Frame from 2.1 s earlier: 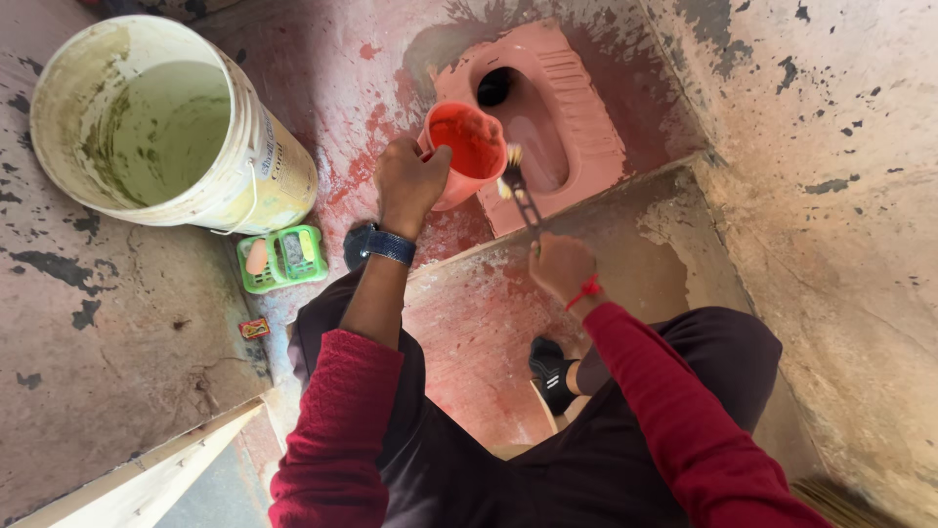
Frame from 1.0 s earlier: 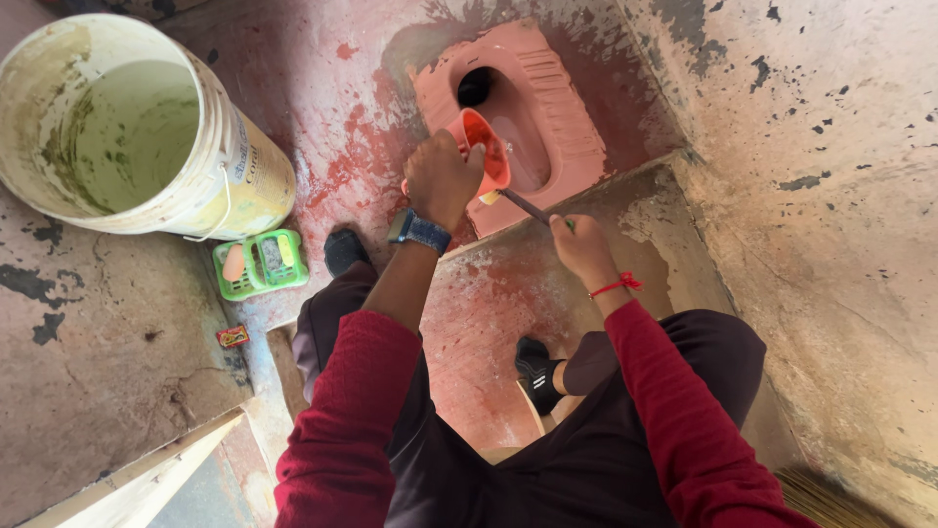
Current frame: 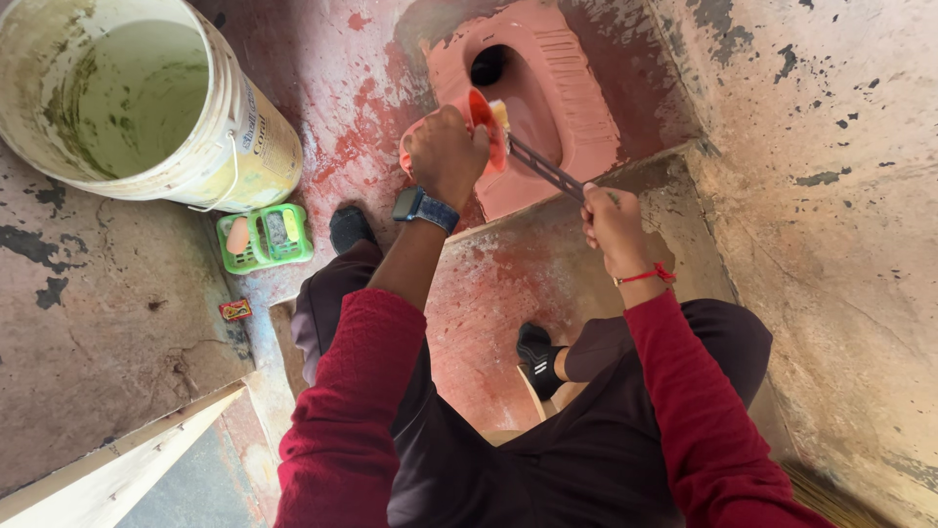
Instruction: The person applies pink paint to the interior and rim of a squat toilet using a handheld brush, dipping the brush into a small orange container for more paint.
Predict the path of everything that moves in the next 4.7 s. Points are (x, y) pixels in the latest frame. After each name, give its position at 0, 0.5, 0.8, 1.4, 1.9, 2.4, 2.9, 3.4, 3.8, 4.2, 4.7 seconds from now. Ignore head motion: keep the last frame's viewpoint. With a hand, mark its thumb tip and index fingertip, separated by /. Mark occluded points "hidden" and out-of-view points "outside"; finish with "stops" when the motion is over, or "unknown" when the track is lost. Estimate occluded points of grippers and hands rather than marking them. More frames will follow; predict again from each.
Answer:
orange plastic mug: (478, 128) (478, 113) (468, 108) (458, 85) (396, 56) (403, 56) (459, 99) (477, 111) (483, 116) (492, 120) (492, 117)
dark-handled toilet brush: (545, 167) (554, 170) (549, 163) (539, 165) (493, 134) (498, 125) (555, 187) (587, 169) (599, 174) (620, 154) (611, 152)
left hand: (480, 127)/(453, 126) (469, 108)/(442, 119) (485, 115)/(457, 115) (439, 77)/(423, 103) (376, 62)/(375, 94) (384, 64)/(379, 93) (435, 90)/(421, 113) (455, 103)/(437, 123) (463, 107)/(445, 127) (472, 110)/(457, 128) (471, 109)/(455, 129)
right hand: (589, 187)/(593, 213) (595, 185)/(599, 210) (599, 179)/(604, 203) (582, 186)/(587, 214) (500, 171)/(511, 182) (516, 151)/(532, 161) (572, 218)/(586, 222) (603, 203)/(616, 205) (621, 196)/(633, 213) (621, 196)/(633, 205) (611, 198)/(622, 207)

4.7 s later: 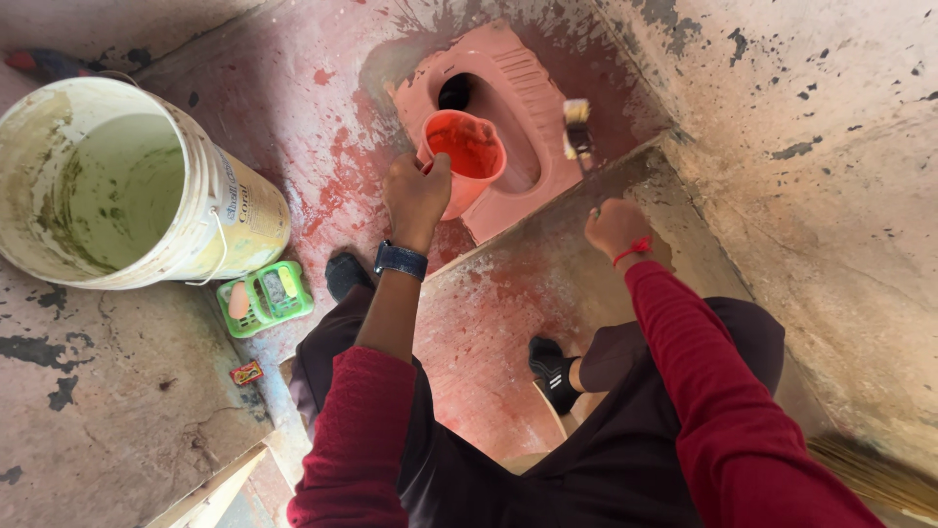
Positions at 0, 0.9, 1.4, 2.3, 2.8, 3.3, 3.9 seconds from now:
orange plastic mug: (463, 158) (469, 157) (469, 158) (464, 157) (456, 157) (420, 153) (332, 118)
dark-handled toilet brush: (586, 167) (602, 177) (583, 195) (580, 223) (586, 204) (493, 242) (430, 132)
left hand: (441, 155)/(430, 174) (449, 152)/(434, 171) (448, 151)/(434, 172) (442, 154)/(430, 170) (433, 153)/(420, 174) (393, 152)/(390, 171) (310, 129)/(316, 159)
right hand: (594, 211)/(607, 218) (615, 219)/(628, 227) (599, 236)/(615, 240) (600, 262)/(615, 265) (591, 252)/(605, 256) (518, 298)/(532, 302) (460, 195)/(463, 198)

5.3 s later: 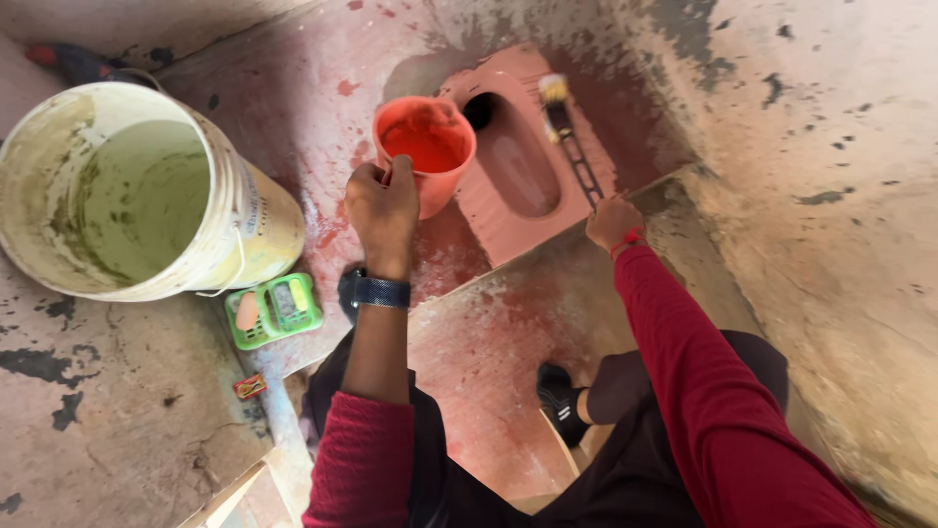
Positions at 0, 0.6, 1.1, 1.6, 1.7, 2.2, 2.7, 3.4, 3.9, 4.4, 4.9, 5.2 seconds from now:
orange plastic mug: (425, 150) (498, 189) (513, 201) (513, 200) (511, 198) (511, 200) (511, 202) (510, 197) (484, 196) (438, 181) (430, 184) (447, 181)
dark-handled toilet brush: (575, 151) (619, 237) (620, 246) (630, 226) (639, 218) (635, 217) (634, 229) (594, 248) (588, 261) (591, 271) (574, 267) (623, 231)
left hand: (402, 159)/(395, 184) (476, 183)/(460, 200) (490, 193)/(476, 206) (492, 193)/(475, 210) (491, 192)/(477, 206) (490, 194)/(474, 211) (492, 195)/(475, 209) (489, 191)/(473, 207) (460, 189)/(446, 207) (411, 179)/(404, 201) (403, 171)/(398, 200) (418, 173)/(409, 195)
right hand: (592, 211)/(604, 211) (640, 255)/(662, 257) (636, 285)/(649, 286) (649, 275)/(645, 259) (656, 260)/(655, 252) (650, 265)/(647, 241) (645, 274)/(642, 262) (612, 300)/(608, 288) (624, 308)/(614, 294) (617, 319)/(611, 308) (604, 308)/(599, 300) (640, 280)/(638, 266)

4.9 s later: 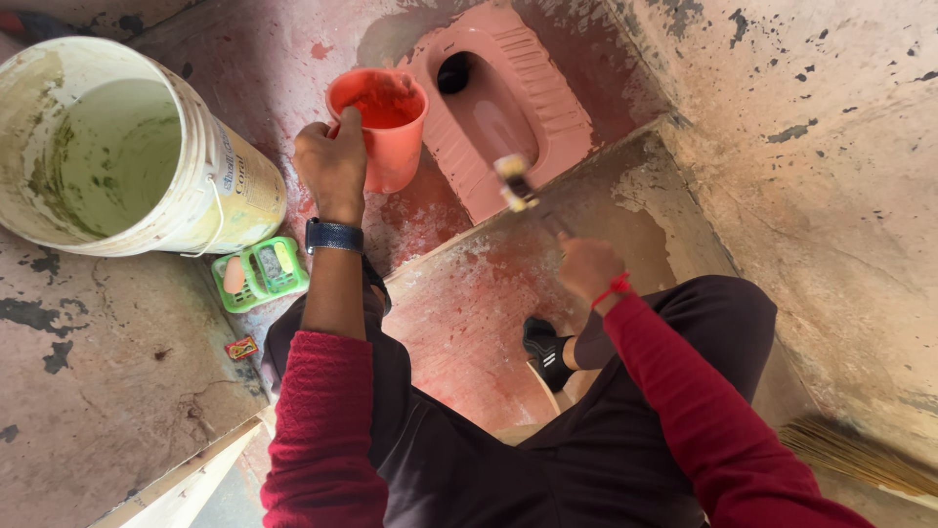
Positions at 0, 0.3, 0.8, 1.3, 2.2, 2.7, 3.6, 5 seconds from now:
orange plastic mug: (380, 123) (397, 120) (540, 5) (552, 6) (414, 120) (418, 115) stops
dark-handled toilet brush: (538, 210) (587, 173) (585, 173) (559, 183) (585, 165) (574, 161) (586, 138) (572, 207)
left hand: (350, 110)/(349, 142) (366, 112)/(360, 137) (416, 96)/(416, 115) (434, 82)/(433, 90) (385, 138)/(391, 159) (388, 133)/(400, 153) (389, 131)/(402, 148) (395, 129)/(405, 141)
right hand: (568, 248)/(564, 242) (605, 221)/(604, 208) (598, 211)/(602, 191) (578, 218)/(579, 200) (605, 208)/(604, 187) (591, 212)/(594, 199) (599, 200)/(601, 174) (594, 245)/(601, 234)

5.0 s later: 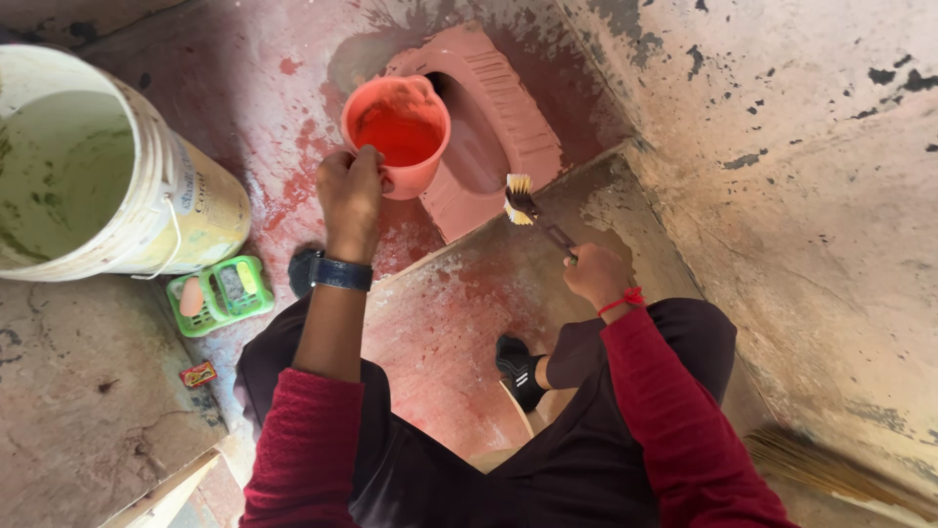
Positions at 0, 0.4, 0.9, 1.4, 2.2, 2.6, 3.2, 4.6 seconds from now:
orange plastic mug: (397, 133) (392, 138) (399, 139) (415, 153) (481, 139) (503, 116) (425, 142) (397, 147)
dark-handled toilet brush: (545, 226) (570, 195) (554, 202) (501, 233) (566, 185) (578, 175) (561, 198) (482, 239)
left hand: (370, 152)/(380, 164) (364, 153)/(376, 168) (369, 153)/(380, 167) (388, 156)/(384, 171) (480, 127)/(466, 128) (497, 93)/(480, 98) (389, 148)/(394, 178) (363, 147)/(370, 171)
right hand: (567, 263)/(574, 252) (577, 251)/(578, 235) (578, 245)/(580, 228) (533, 275)/(528, 257) (602, 201)/(602, 221) (618, 190)/(616, 210) (590, 218)/(594, 229) (522, 274)/(523, 266)

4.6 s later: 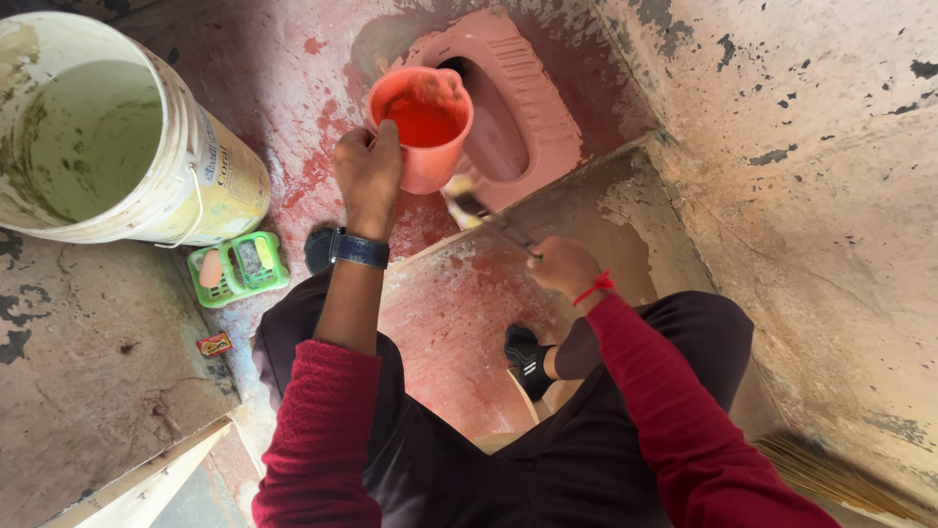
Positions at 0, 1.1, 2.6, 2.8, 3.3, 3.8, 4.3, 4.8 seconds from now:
orange plastic mug: (421, 125) (345, 100) (373, 82) (366, 80) (352, 78) (342, 70) (348, 80) (361, 89)
dark-handled toilet brush: (500, 224) (503, 212) (530, 89) (520, 66) (512, 56) (514, 92) (514, 135) (515, 180)
left hand: (388, 123)/(393, 148) (319, 112)/(337, 137) (352, 103)/(362, 127) (345, 99)/(355, 122) (334, 101)/(345, 121) (325, 94)/(339, 121) (329, 97)/(343, 121) (337, 103)/(348, 125)
right hand: (538, 262)/(539, 254) (533, 245)/(547, 249) (527, 159)/(533, 160) (517, 134)/(521, 138) (519, 125)/(523, 125) (543, 159)/(545, 160) (553, 195)/(561, 189) (527, 226)/(527, 239)

